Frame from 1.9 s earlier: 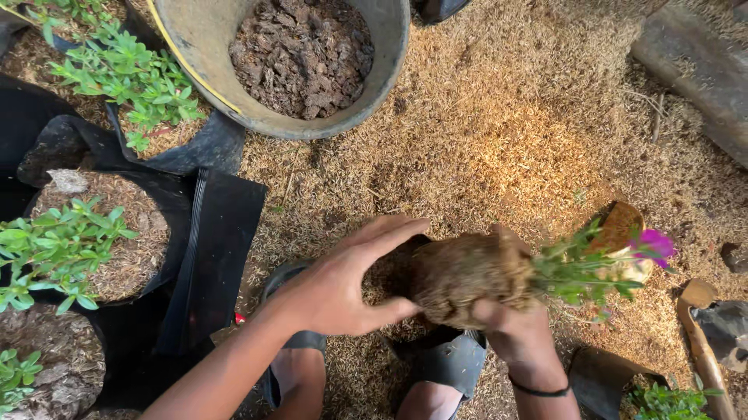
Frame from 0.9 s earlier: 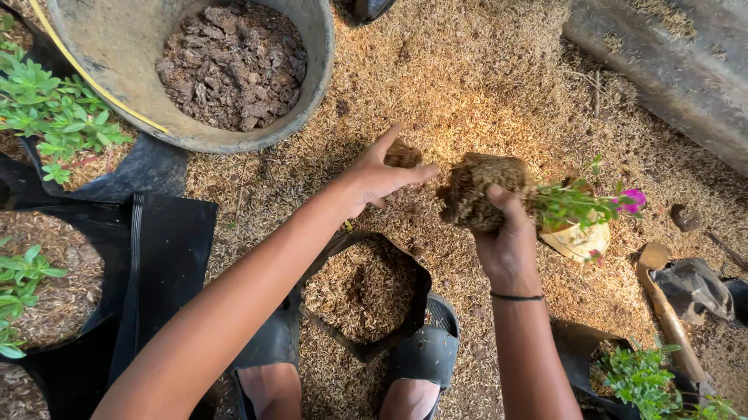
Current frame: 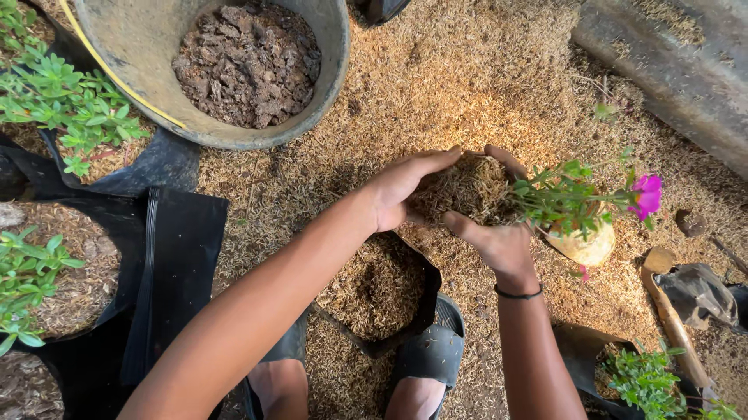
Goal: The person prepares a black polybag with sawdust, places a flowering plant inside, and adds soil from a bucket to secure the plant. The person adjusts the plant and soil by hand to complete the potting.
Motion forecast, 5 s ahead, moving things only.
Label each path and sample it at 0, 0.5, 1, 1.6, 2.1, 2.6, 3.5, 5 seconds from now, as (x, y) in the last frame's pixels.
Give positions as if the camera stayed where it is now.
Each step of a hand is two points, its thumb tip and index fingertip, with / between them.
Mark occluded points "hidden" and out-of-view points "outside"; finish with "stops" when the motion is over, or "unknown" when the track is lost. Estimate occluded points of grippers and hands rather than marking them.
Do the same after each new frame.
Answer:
plant with magenta flower and root ball: (532, 198) (555, 197) (456, 285) (391, 294) (394, 282) (399, 278) (376, 284) (366, 271)
open black polybag: (376, 292) (376, 292) (364, 273) (373, 284) (377, 284) (384, 280) (383, 293) (396, 292)
thin sprig with small pink flower: (582, 272) (643, 246) (556, 311) (424, 375) (409, 377) (422, 359) (400, 369) (337, 334)
left hand: (457, 151)/(467, 171) (414, 145)/(396, 108) (327, 281)/(338, 250) (342, 313)/(346, 249) (361, 322)/(358, 270) (355, 310)/(362, 255) (343, 305)/(342, 287) (349, 296)/(349, 276)
right hand: (451, 220)/(493, 154) (493, 209)/(511, 162) (390, 333)/(408, 246) (354, 334)/(364, 247) (412, 325)/(406, 282) (413, 319)/(409, 291) (406, 315)/(410, 294) (415, 335)/(416, 322)

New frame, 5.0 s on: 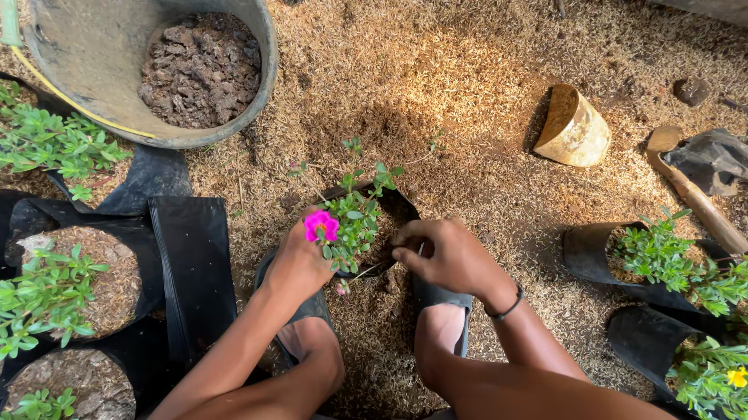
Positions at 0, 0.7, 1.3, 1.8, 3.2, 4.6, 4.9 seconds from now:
open black polybag: (372, 230) (371, 237) (368, 235) (370, 235) (378, 209) (342, 264) (342, 264)
thin sprig with small pink flower: (341, 287) (372, 276) (427, 211) (431, 203) (476, 165) (387, 256) (369, 251)
left hand: (343, 253)/(336, 234) (349, 252)/(342, 226) (356, 256)/(342, 228) (354, 262)/(343, 229) (342, 257)/(335, 238) (348, 271)/(334, 235) (345, 269)/(335, 238)
right hand: (396, 259)/(396, 250) (384, 274)/(379, 270) (416, 233)/(414, 235) (420, 221)/(418, 220) (458, 197)/(451, 194) (374, 277)/(370, 267) (361, 279)/(361, 270)

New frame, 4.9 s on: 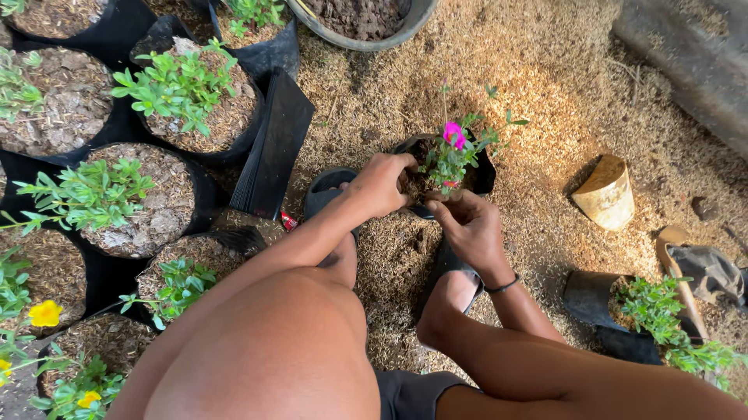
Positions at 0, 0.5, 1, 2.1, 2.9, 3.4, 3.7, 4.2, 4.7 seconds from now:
plant with magenta flower and root ball: (445, 157) (447, 154) (459, 149) (459, 149) (470, 128) (467, 130) (465, 135) (461, 140) (460, 143)
thin sprig with small pink flower: (450, 186) (437, 185) (416, 159) (516, 4) (512, 85) (503, 83) (498, 82) (462, 104) (447, 101)
left hand: (409, 199)/(412, 170) (411, 194)/(418, 179) (405, 163)/(403, 158) (493, 72)/(492, 64) (463, 146)/(465, 144) (452, 158)/(453, 148) (449, 159)/(448, 150) (443, 164)/(442, 158) (439, 164)/(440, 159)
right hand: (432, 206)/(431, 201) (422, 194)/(425, 186) (429, 198)/(435, 185) (512, 64)/(514, 50) (523, 114)/(517, 110) (507, 106)/(504, 110) (491, 116)/(466, 101) (474, 132)/(450, 119) (464, 127)/(442, 115)

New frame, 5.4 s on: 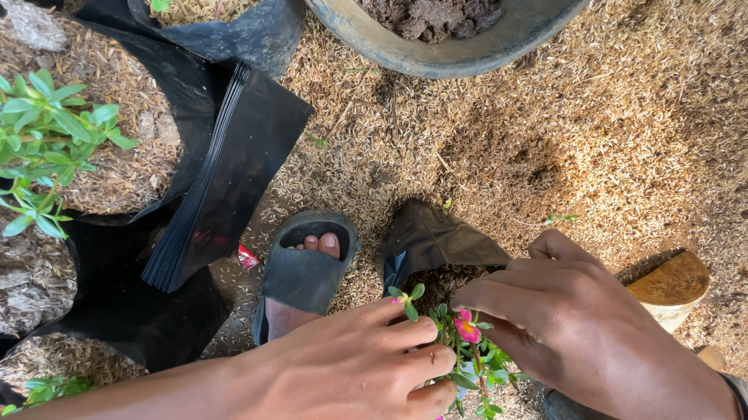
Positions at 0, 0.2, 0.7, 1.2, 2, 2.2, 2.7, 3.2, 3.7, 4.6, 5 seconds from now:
plant with magenta flower and root ball: (473, 356) (473, 356) (473, 356) (470, 359) (473, 349) (478, 345) (454, 336) (463, 305) (467, 324) (471, 307) (471, 307)
open black polybag: (444, 271) (444, 271) (444, 271) (444, 271) (444, 271) (444, 271) (440, 286) (439, 277) (442, 284) (435, 269) (435, 269)
tan scoop: (671, 289) (671, 289) (671, 289) (671, 289) (671, 289) (671, 289) (671, 289) (671, 289) (671, 289) (670, 296) (719, 347)
thin sprig with small pink flower: (466, 328) (464, 334) (460, 334) (469, 325) (475, 350) (475, 350) (475, 350) (490, 332) (480, 372) (473, 339) (473, 339)
left hand: (417, 417)/(430, 390) (415, 419)/(428, 391) (414, 416)/(425, 389) (397, 345)/(407, 309) (427, 311)/(436, 298) (428, 310)/(446, 291) (412, 307)/(450, 281) (423, 281)/(424, 283) (422, 287)/(455, 277) (413, 247)/(433, 215) (402, 213)/(407, 189)
right hand: (485, 337)/(468, 309) (484, 339)/(467, 309) (485, 341)/(465, 310) (492, 340)/(473, 305) (532, 332)/(521, 265) (623, 329)/(618, 305) (470, 348)/(476, 305) (467, 322)/(474, 307) (486, 336)/(499, 303) (640, 290)/(720, 309) (639, 291)/(717, 294)

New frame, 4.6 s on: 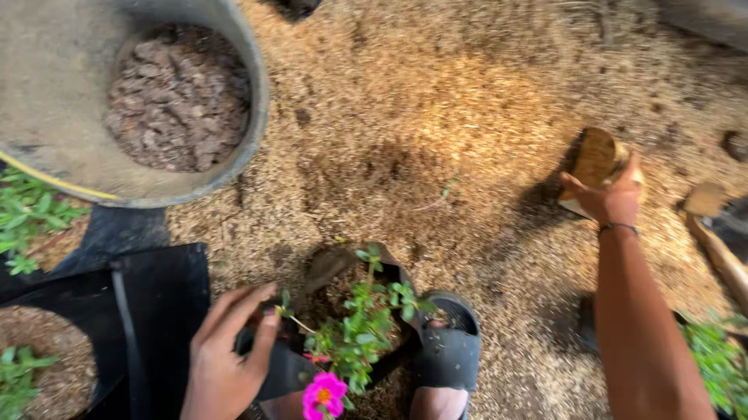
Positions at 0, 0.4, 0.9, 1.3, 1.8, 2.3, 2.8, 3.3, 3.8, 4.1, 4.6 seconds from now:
plant with magenta flower and root ball: (354, 336) (354, 336) (354, 336) (354, 336) (354, 336) (354, 336) (354, 336) (364, 328) (351, 356) stops
tan scoop: (598, 169) (642, 180) (607, 93) (441, 25) (478, 158) (397, 168) (517, 192) (541, 291) (521, 285) (520, 285) (510, 295)
left hand: (271, 313)/(268, 284) (262, 295)/(262, 275) (271, 278)/(266, 257) (316, 222)/(253, 194) (320, 198)/(275, 163) (370, 180)/(342, 137) (298, 303)/(304, 224) (364, 351)/(394, 269) (305, 319)/(326, 291) (328, 391)/(329, 368) (461, 373)/(413, 293)
right hand: (571, 184)/(639, 149) (556, 190)/(604, 147) (602, 107)/(636, 76) (423, 71)/(460, 0) (493, 186)/(517, 139) (416, 190)/(418, 177) (538, 213)/(535, 209) (581, 311)/(579, 304) (547, 306)/(543, 292) (546, 307)/(543, 298) (539, 320)/(527, 304)

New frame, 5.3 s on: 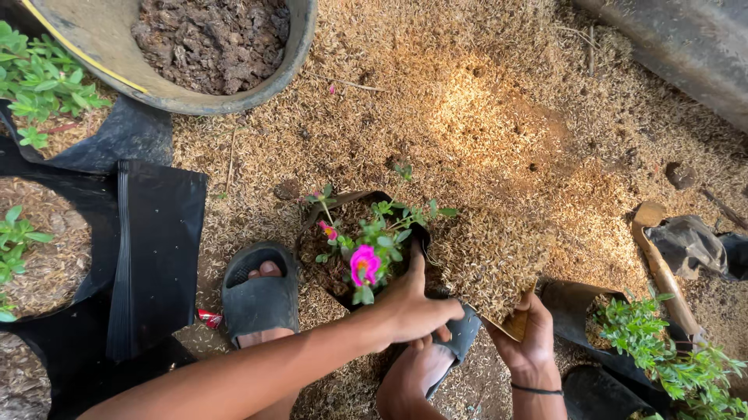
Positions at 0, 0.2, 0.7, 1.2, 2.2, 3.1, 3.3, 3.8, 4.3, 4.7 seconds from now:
plant with magenta flower and root ball: (374, 239) (374, 239) (374, 239) (377, 257) (372, 303) (371, 280) (362, 275) (361, 282) (359, 271) (352, 264)
tan scoop: (489, 268) (508, 270) (530, 251) (511, 225) (429, 198) (462, 260) (462, 265) (421, 195) (447, 229) (454, 240)
thin sprig with small pink flower: (327, 231) (327, 231) (327, 231) (358, 257) (348, 304) (339, 284) (332, 280) (333, 285) hidden hidden
left hand: (455, 318)/(404, 247) (426, 373)/(422, 304) (334, 311)/(361, 160) (377, 294)/(397, 178) (363, 297)/(395, 265) (378, 274)/(390, 255) (388, 274)/(387, 249) (391, 284)/(387, 249) (388, 278)/(376, 243) (383, 271)/(366, 233)
right hand: (516, 297)/(506, 282) (529, 298)/(526, 288) (560, 277)/(560, 281) (543, 253)/(534, 233) (471, 230)/(452, 145) (480, 281)/(509, 219) (476, 290)/(510, 224) (461, 237)/(460, 144) (477, 271)/(504, 181) (474, 282)/(516, 197)

